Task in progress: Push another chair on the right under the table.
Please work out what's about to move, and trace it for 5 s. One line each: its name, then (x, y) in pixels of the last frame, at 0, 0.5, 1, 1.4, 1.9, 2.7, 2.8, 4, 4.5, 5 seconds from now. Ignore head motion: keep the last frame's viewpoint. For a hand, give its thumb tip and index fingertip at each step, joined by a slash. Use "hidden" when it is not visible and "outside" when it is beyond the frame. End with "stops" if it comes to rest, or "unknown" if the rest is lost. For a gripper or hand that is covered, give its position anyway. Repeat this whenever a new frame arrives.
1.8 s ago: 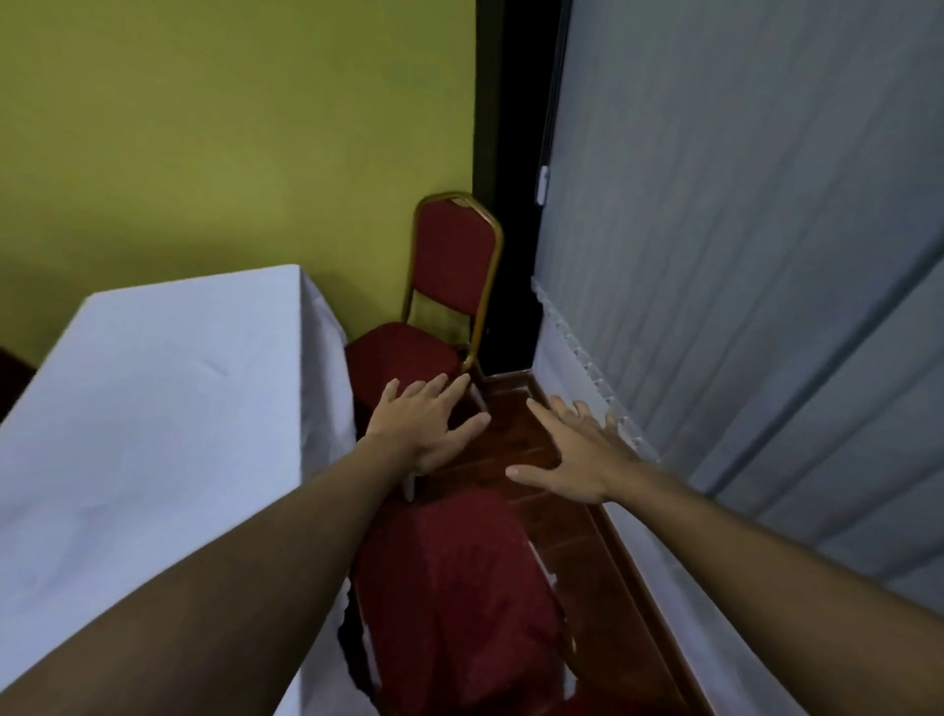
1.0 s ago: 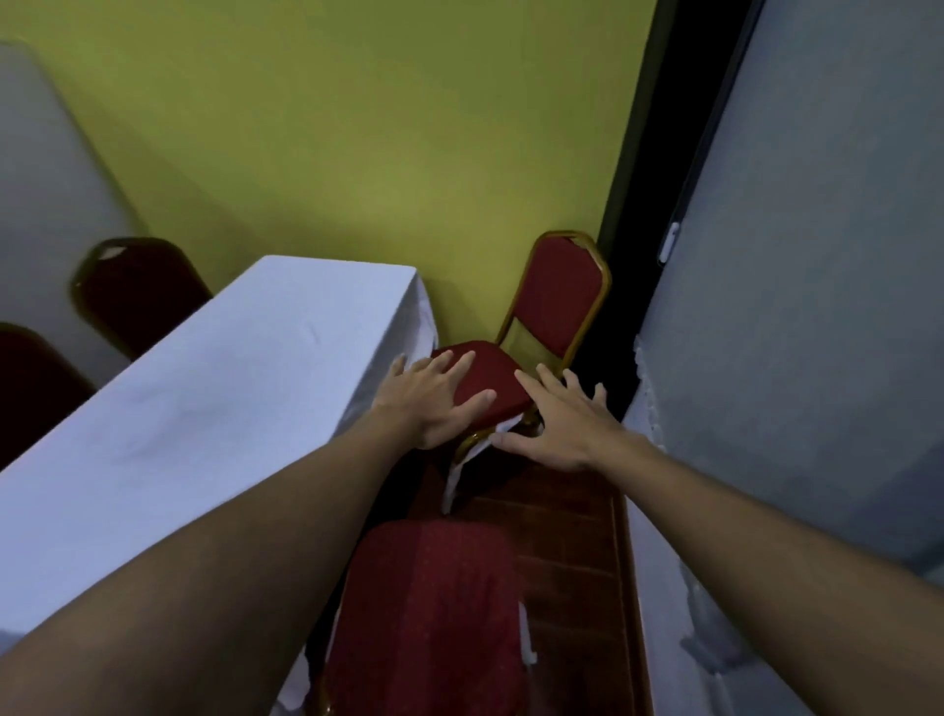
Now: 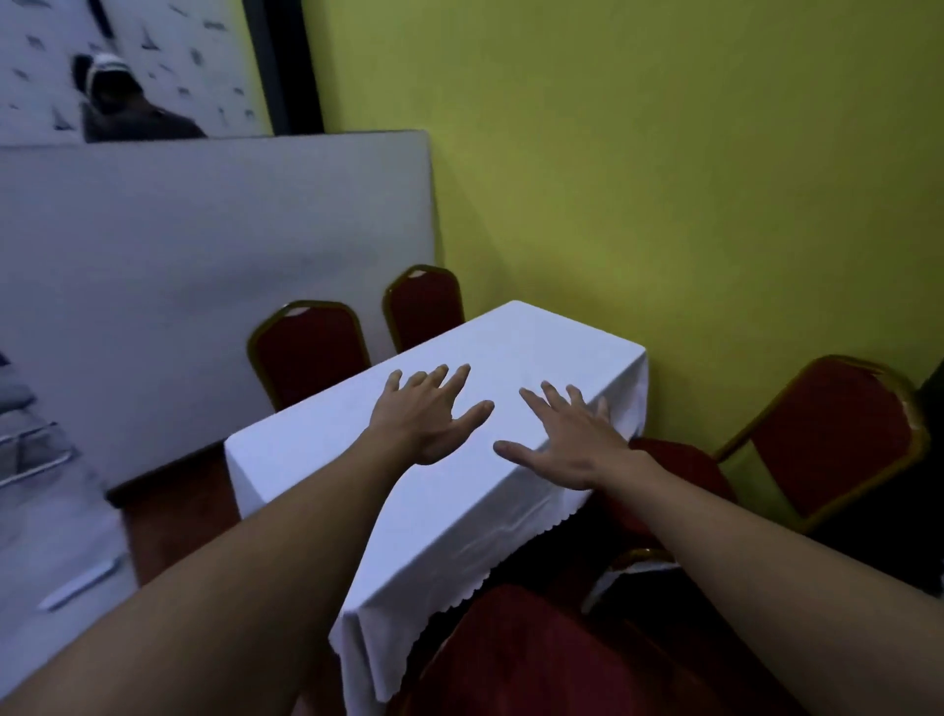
red padded chair with gold frame: (715, 480) (715, 480) (715, 480) (715, 480) (715, 480) (715, 480) (715, 480) (748, 476) (725, 475) (690, 485)
left hand: (486, 402)/(464, 361) (481, 418)/(441, 379) (483, 401)/(446, 363) (598, 350)/(563, 322) (716, 332)/(682, 313) (825, 350)/(780, 337) (836, 350)/(782, 341) (925, 419)/(853, 402) (891, 428)/(821, 404) (838, 462)/(782, 428)
right hand: (498, 442)/(524, 386) (493, 449)/(493, 389) (520, 435)/(523, 374) (614, 377)/(609, 335) (731, 360)/(730, 324) (821, 376)/(802, 337) (825, 376)/(801, 337) (895, 394)/(838, 394) (857, 393)/(816, 396) (828, 410)/(795, 419)

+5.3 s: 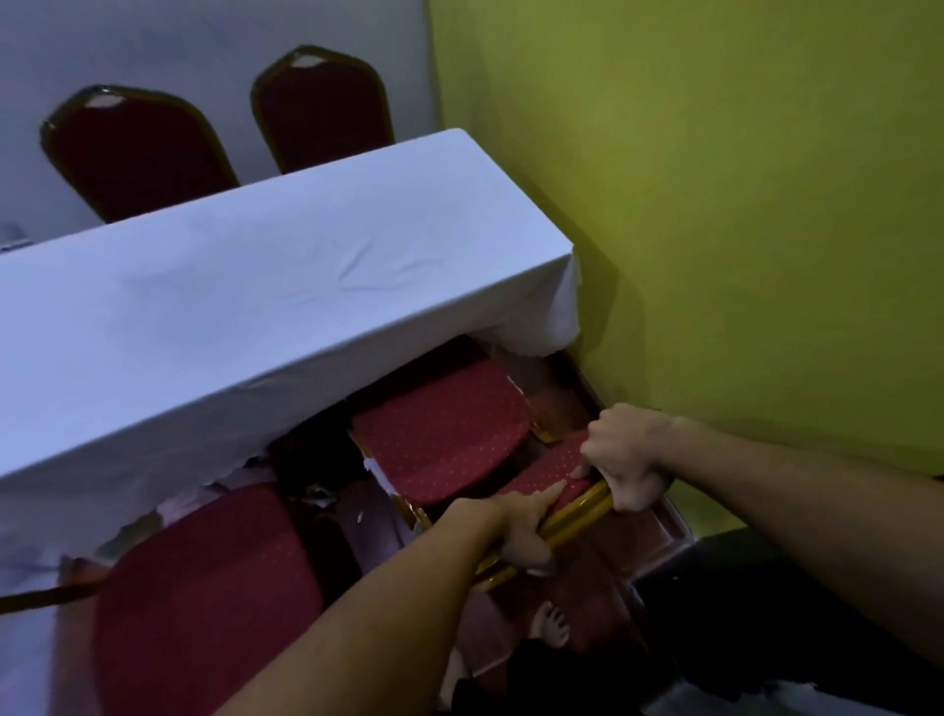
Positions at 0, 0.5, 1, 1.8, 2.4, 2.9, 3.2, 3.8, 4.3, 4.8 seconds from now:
red padded chair with gold frame: (479, 458) (459, 464) (468, 455) (457, 423) stops
left hand: (541, 568)/(560, 476) (472, 577)/(497, 484) (442, 547)/(484, 472) (419, 476)/(458, 419) (440, 477)/(467, 423) (447, 469)/(472, 414) (445, 470)/(471, 413) (454, 471)/(475, 415) (460, 472)/(474, 417) (446, 470)/(462, 421)
right hand: (610, 475)/(605, 461) (568, 527)/(521, 473) (538, 506)/(509, 469) (508, 444)/(480, 414) (513, 446)/(485, 415) (519, 434)/(489, 408) (519, 436)/(490, 409) (522, 435)/(495, 410) stops

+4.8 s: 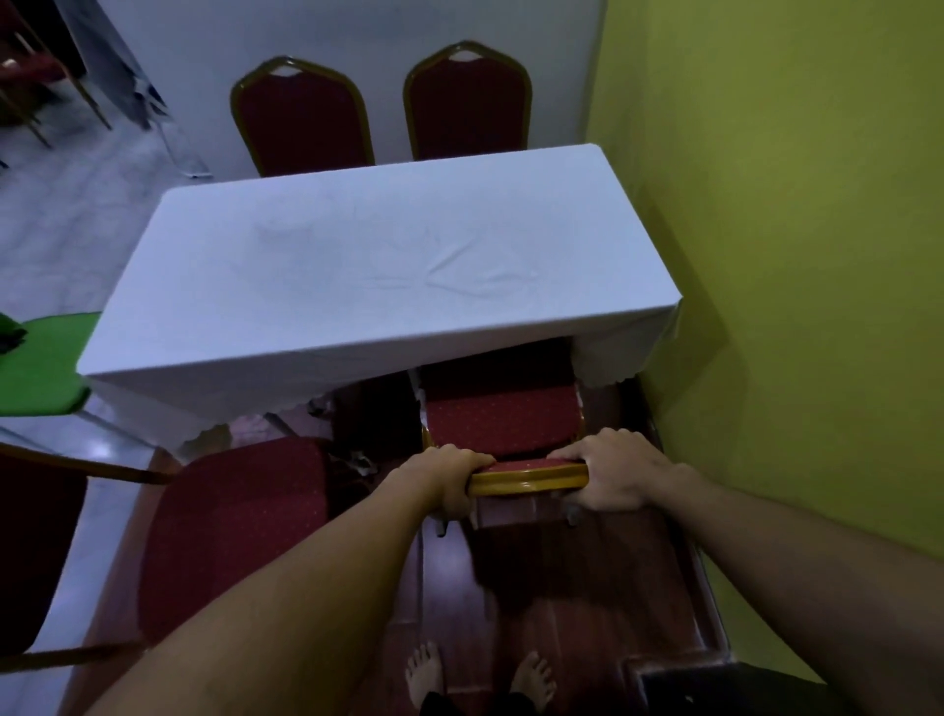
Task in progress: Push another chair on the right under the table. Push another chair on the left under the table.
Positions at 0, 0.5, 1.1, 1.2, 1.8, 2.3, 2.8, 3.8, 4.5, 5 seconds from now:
red padded chair with gold frame: (509, 441) (483, 439) stops
red padded chair with gold frame: (180, 543) (180, 543) (180, 543) (180, 543) (180, 543) (180, 543) (180, 543) (144, 542) (168, 536) (183, 525)
left hand: (463, 499)/(496, 454) (433, 441)/(423, 393) (218, 382)/(228, 339) (203, 375)/(212, 332) (134, 350)/(150, 316) (29, 382)/(79, 344) outside/(23, 378) outside outside outside
right hand: (542, 498)/(535, 456) (449, 444)/(476, 410) (219, 397)/(284, 353) (212, 390)/(273, 348) (133, 355)/(207, 326) (11, 385)/(133, 356) outside/(66, 383) outside outside outside

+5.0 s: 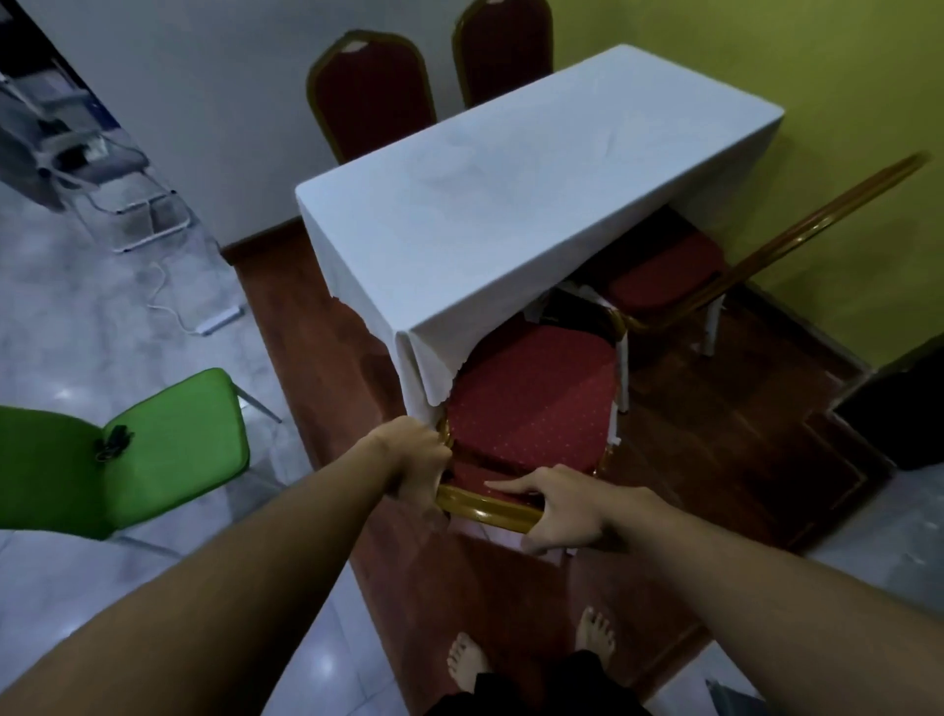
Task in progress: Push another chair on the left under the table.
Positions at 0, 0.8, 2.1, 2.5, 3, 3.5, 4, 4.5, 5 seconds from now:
red padded chair with gold frame: (686, 283) (686, 283) (686, 283) (686, 283) (686, 283) (686, 283) (686, 283) (720, 258) (727, 252)
red padded chair with gold frame: (516, 443) (536, 435) (572, 387) (576, 366) (576, 365) (575, 362) (579, 356) stops
left hand: (449, 524)/(425, 487) (530, 515)/(512, 483) (650, 409)/(608, 382) (656, 374)/(615, 344) (663, 357)/(634, 328) (662, 359)/(628, 333) (754, 269)/(675, 270) (856, 225)/(790, 208) (827, 231)/(809, 207)
right hand: (517, 544)/(481, 472) (592, 510)/(557, 466) (700, 373)/(656, 360) (718, 320)/(671, 326) (708, 329)/(665, 318) (718, 317)/(666, 322) (747, 299)/(688, 287) (895, 189)/(823, 190) (891, 193)/(841, 193)

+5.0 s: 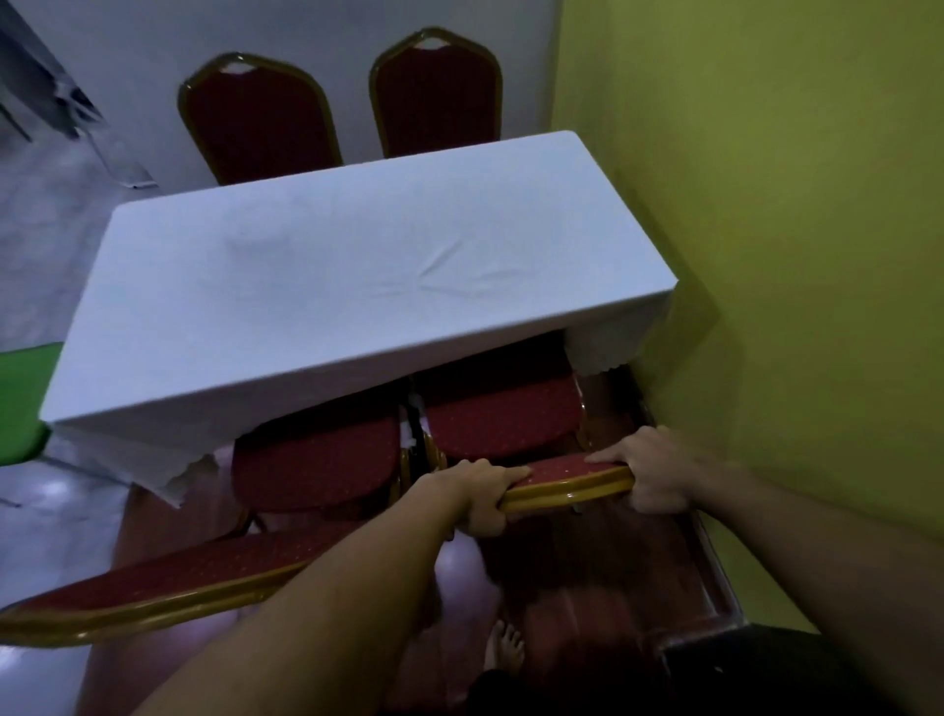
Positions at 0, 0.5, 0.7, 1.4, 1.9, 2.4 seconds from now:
red padded chair with gold frame: (519, 440) (510, 441) (496, 450) (396, 475) stops
left hand: (493, 516)/(526, 461) (488, 530)/(519, 464) (441, 548)/(456, 464) (54, 645)/(118, 565) (100, 609)/(159, 553) (100, 613)/(157, 550)
right hand: (604, 499)/(573, 459) (583, 516)/(568, 465) (518, 537)/(522, 465) (186, 628)/(203, 555) (217, 586)/(218, 547) (222, 584)/(221, 542)

